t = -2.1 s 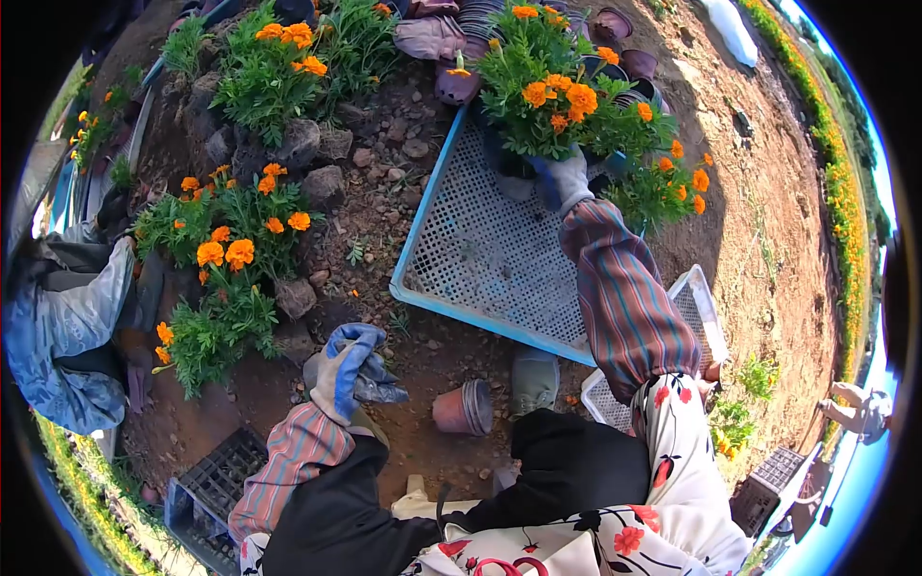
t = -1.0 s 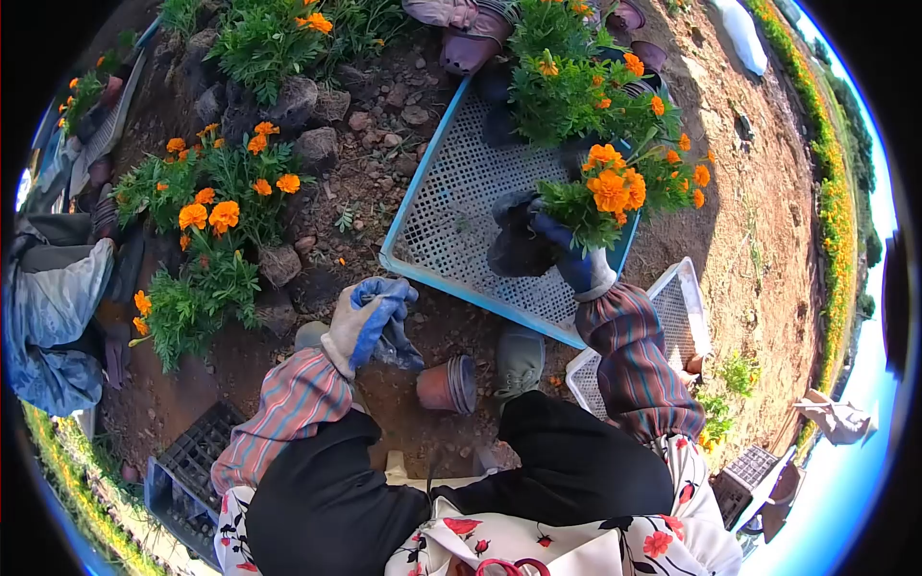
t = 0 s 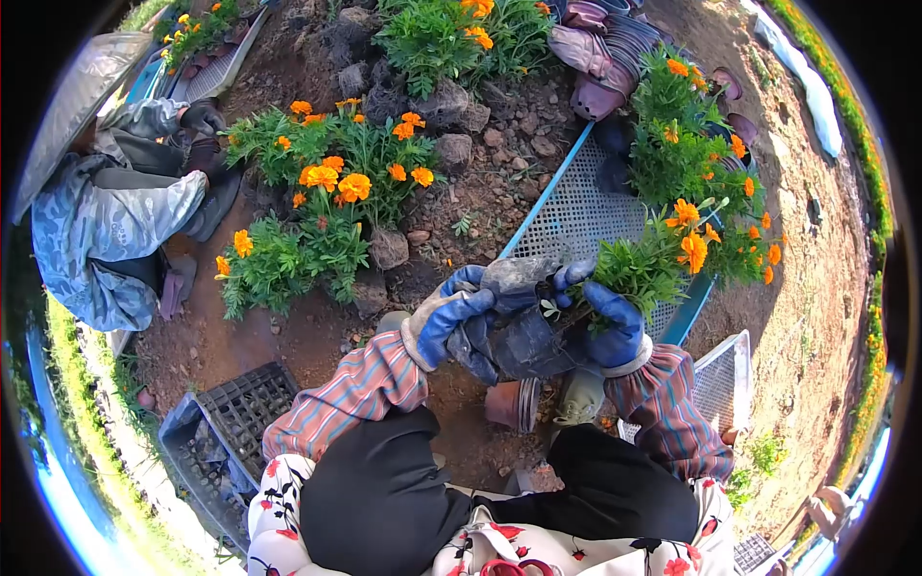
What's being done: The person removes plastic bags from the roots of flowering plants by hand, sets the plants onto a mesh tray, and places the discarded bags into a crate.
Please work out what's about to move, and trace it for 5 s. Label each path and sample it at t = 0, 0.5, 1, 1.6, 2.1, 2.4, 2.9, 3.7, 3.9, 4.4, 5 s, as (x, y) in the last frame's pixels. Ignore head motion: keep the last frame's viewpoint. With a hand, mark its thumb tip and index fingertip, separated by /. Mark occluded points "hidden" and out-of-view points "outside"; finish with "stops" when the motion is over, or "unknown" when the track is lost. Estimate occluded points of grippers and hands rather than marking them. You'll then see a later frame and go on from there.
bunch of orange marigolds with root balls: (612, 281) (667, 267) (623, 260) (617, 272) (625, 269) (656, 264) (639, 251) (608, 264) (609, 258) (607, 260) (663, 252)
bunch of crumpled black plastic bags: (470, 346) (452, 318) (511, 363) (505, 356) (501, 354) (455, 326) (480, 335) (501, 368) (499, 365) (507, 374) (485, 359)
left hand: (490, 293)/(509, 277) (445, 279)/(447, 274) (537, 317)/(542, 292) (529, 313)/(537, 276) (516, 299)/(513, 307) (447, 281)/(453, 282) (479, 299)/(477, 288) (513, 334)/(527, 306) (511, 323)/(527, 308) (517, 327)/(529, 313) (465, 361)/(476, 346)
right hand: (599, 290)/(579, 275) (665, 260)/(648, 242) (581, 294)/(594, 246) (590, 293)/(595, 253) (623, 253)/(604, 249) (665, 244)/(649, 239) (657, 229)/(631, 222) (622, 238)/(592, 234) (623, 232)/(596, 230) (622, 236)/(595, 231) (657, 245)/(653, 229)

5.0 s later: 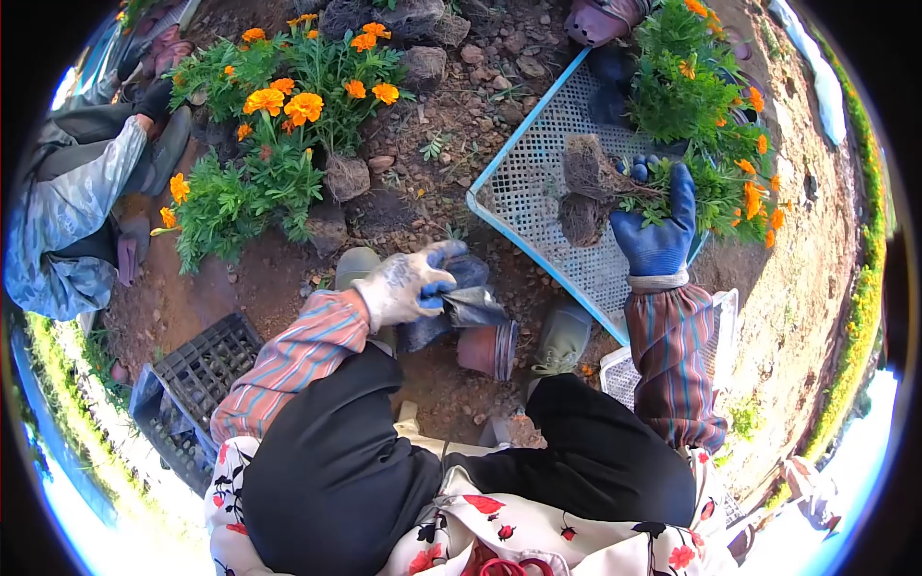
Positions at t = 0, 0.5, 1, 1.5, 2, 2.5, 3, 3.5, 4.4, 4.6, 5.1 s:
bunch of orange marigolds with root balls: (663, 194) (647, 208) (571, 139) (227, 34) (266, 83) (270, 92) (270, 92) (270, 92) hidden hidden hidden
bunch of crumpled black plastic bags: (458, 302) (453, 285) (389, 253) (364, 257) (371, 261) (369, 263) (142, 467) hidden hidden hidden hidden
small bunch of marigolds with root balls: hidden hidden hidden hidden hidden hidden hidden hidden (723, 202) (723, 202) (727, 177)
left hand: (435, 305)/(447, 288) (433, 294)/(436, 277) (378, 259)/(369, 245) (355, 263)/(346, 251) (362, 267)/(355, 251) (354, 267)/(347, 254) (158, 479)/(142, 474) (265, 384)/(261, 374) (172, 448)/(138, 436) (158, 396)/(130, 376) (478, 216)/(491, 187)
right hand: (662, 185)/(658, 167) (622, 207)/(624, 183) (491, 193)/(475, 142) (145, 130)/(129, 108) (219, 61)/(215, 72) (345, 6)/(322, 45) (563, 260)/(523, 249) (536, 344)/(496, 326) (681, 288)/(678, 284) (690, 235)/(717, 240) (715, 176)/(723, 186)

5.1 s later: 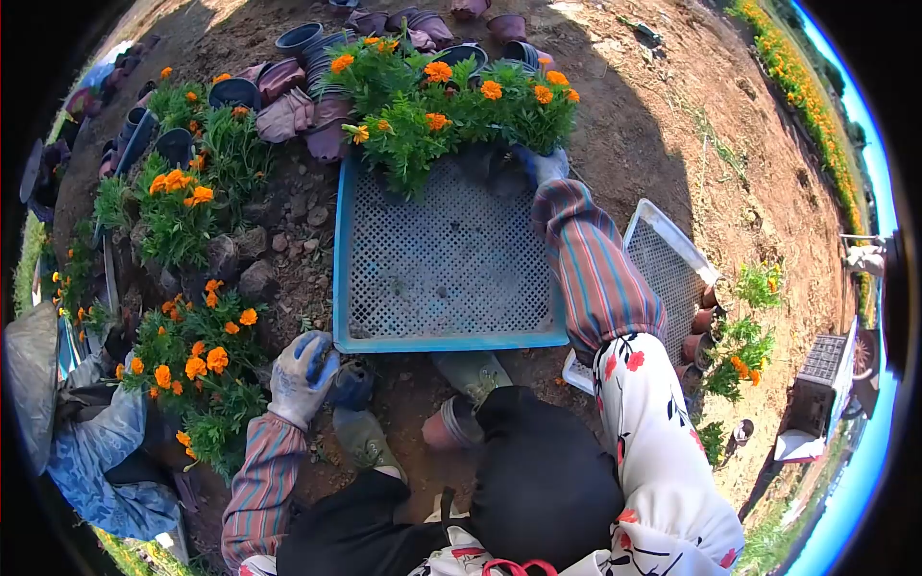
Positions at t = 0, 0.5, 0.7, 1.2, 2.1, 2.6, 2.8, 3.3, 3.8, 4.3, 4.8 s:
small bunch of marigolds with root balls: (530, 130) (475, 235) (383, 295) (381, 311) (409, 304) (383, 312) (412, 297) (427, 278) (393, 301) (393, 301) (399, 297)
black plastic nursery bag: hidden (407, 265) (327, 325) (328, 337) (357, 314) (332, 339) (294, 339) (285, 286) stops
crumpled gray-black plastic bags: hidden (424, 290) (367, 340) (388, 352) (413, 329) (397, 346) (424, 319) (420, 289) (388, 318) (385, 322) (375, 340)
left hand: (332, 364)/(323, 342) (339, 349)/(329, 321) (320, 335)/(337, 305) (335, 352)/(321, 319) (311, 343)/(320, 343) (334, 349)/(339, 359) (284, 355)/(294, 358) (326, 350)/(294, 329) (365, 362)/(368, 340) (357, 361)/(360, 349) (373, 366)/(349, 329)
right hand: (513, 144)/(538, 138) (473, 247)/(452, 241) (395, 286)/(364, 289) (387, 305)/(366, 299) (377, 325)/(362, 308) (383, 299)/(359, 310) (414, 274)/(391, 280) (428, 256)/(402, 257) (400, 284)/(370, 287) (377, 304)/(366, 299) (389, 318)/(377, 299)

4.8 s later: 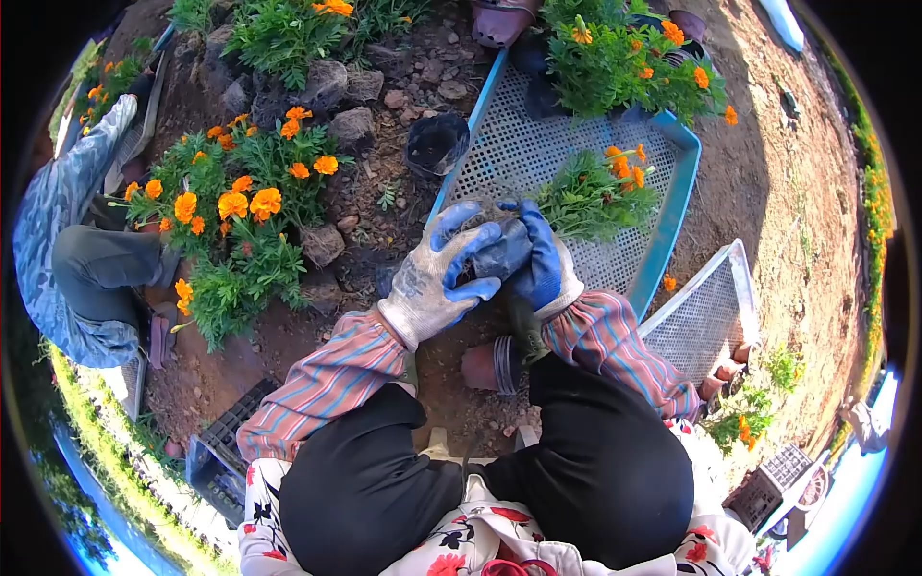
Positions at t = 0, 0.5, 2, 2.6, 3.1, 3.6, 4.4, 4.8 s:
small bunch of marigolds with root balls: (555, 216) (599, 218) (577, 223) (249, 86) (240, 126) stops
black plastic nursery bag: (436, 144) (436, 144) (358, 228) (347, 290) (332, 247) hidden hidden hidden
crumpled gray-black plastic bags: (494, 249) (408, 194) (379, 227) (372, 311) (369, 275) (379, 268) (382, 318) (404, 316)
black plastic nursery bag: (410, 288) (410, 288) (372, 255) hidden hidden hidden hidden hidden
leafy green seedling: hidden hidden hidden hidden hidden hidden (593, 162) (600, 185)
marigold seedling with yellow bud: hidden hidden hidden hidden hidden hidden (604, 133) (618, 160)
left hand: (486, 278)/(481, 224) (395, 202)/(389, 158) (368, 232)/(361, 215) (361, 303)/(360, 270) (345, 260)/(356, 251) (364, 248)/(360, 218) (366, 244)/(376, 266) (389, 241)/(399, 263)
right hand: (514, 231)/(506, 205) (552, 216)/(546, 199) (538, 249)/(545, 214) (207, 115)/(206, 127) (408, 122)/(405, 118) (554, 106)/(585, 83) (585, 138)/(573, 128) (584, 171)/(576, 156)

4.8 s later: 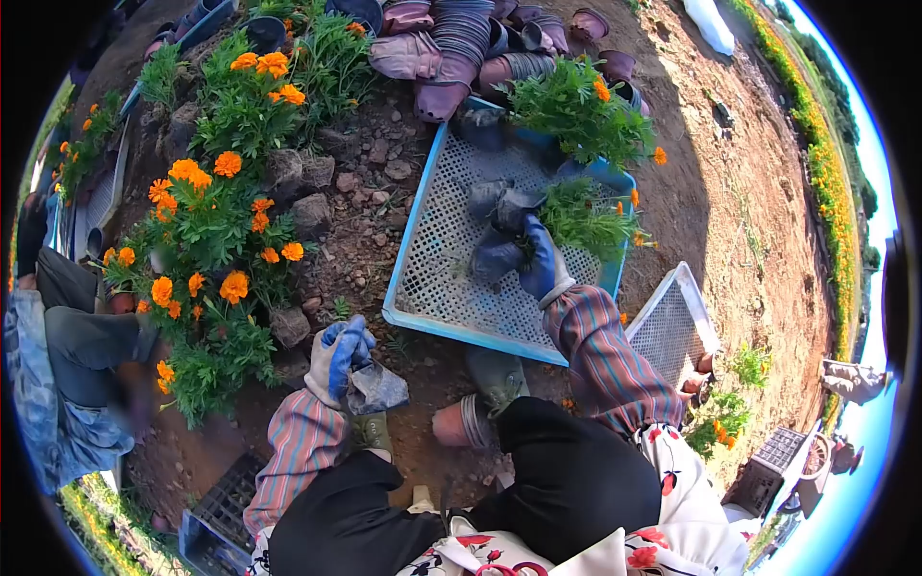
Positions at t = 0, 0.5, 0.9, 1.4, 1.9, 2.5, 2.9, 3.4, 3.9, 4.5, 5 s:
crumpled gray-black plastic bags: (375, 389) (385, 399) (368, 424) (357, 450) (376, 422) (328, 409) (315, 403) (362, 400) (377, 403) (374, 408) (354, 395)
leafy green seedling: (540, 245) (529, 287) (416, 301) (396, 309) (418, 290) (260, 288) hidden hidden hidden hidden hidden
marigold seedling with yellow bud: (555, 219) (546, 244) (546, 244) (546, 244) (546, 244) (546, 244) (546, 244) (546, 244) (567, 257) (405, 294) (355, 292)
left hand: (353, 322)/(364, 341) (385, 341)/(382, 328) (377, 349)/(386, 296) (351, 365)/(367, 322) (366, 334)/(361, 337) (307, 366)/(302, 355) (282, 350)/(280, 329) (342, 337)/(351, 321) (374, 337)/(378, 320) (357, 334)/(365, 311) (332, 348)/(341, 337)
right hand: (524, 234)/(516, 221) (531, 263)/(500, 267) (416, 339)/(404, 292) (399, 338)/(381, 316) (424, 302)/(397, 296) (267, 288)/(252, 285) (318, 273)/(310, 278) (563, 248)/(535, 258) (546, 251)/(532, 251) (410, 294)/(393, 296) (368, 293)/(348, 299)

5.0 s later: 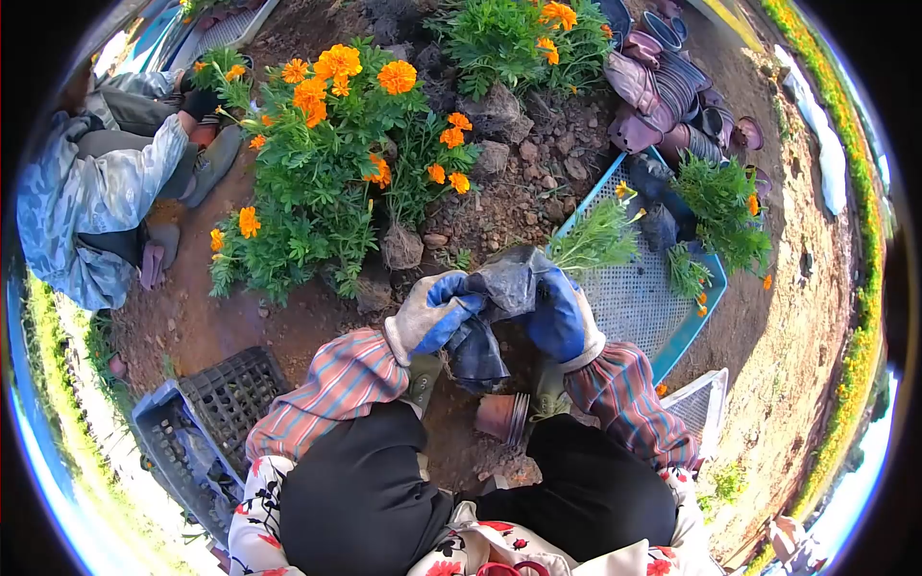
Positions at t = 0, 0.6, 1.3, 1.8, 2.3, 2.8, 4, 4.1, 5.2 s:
crumpled gray-black plastic bags: (475, 353) (430, 288) (521, 343) (490, 340) (501, 361) (477, 353) (400, 354) (397, 357) (474, 276)
marigold seedling with yellow bud: (555, 264) (416, 78) (431, 72) stops
marigold seedling with small orange flowers: (677, 256) (677, 256) (677, 256) (687, 258) (621, 272) (590, 281) (465, 249) (427, 231) hidden
left hand: (480, 299)/(489, 292) (425, 280)/(423, 263) (538, 299)/(537, 284) (512, 287)/(519, 263) (540, 300)/(543, 261) (499, 272)/(508, 276) (389, 330)/(382, 326) (385, 334)/(380, 324) (456, 268)/(462, 242)
right hand: (537, 267)/(512, 261) (528, 110)/(505, 107) (538, 293)/(518, 296) (665, 237)/(658, 238) (564, 314)/(564, 302) (564, 287)/(539, 275) (460, 286)/(450, 270) (435, 258)/(428, 244) (484, 285)/(487, 247)

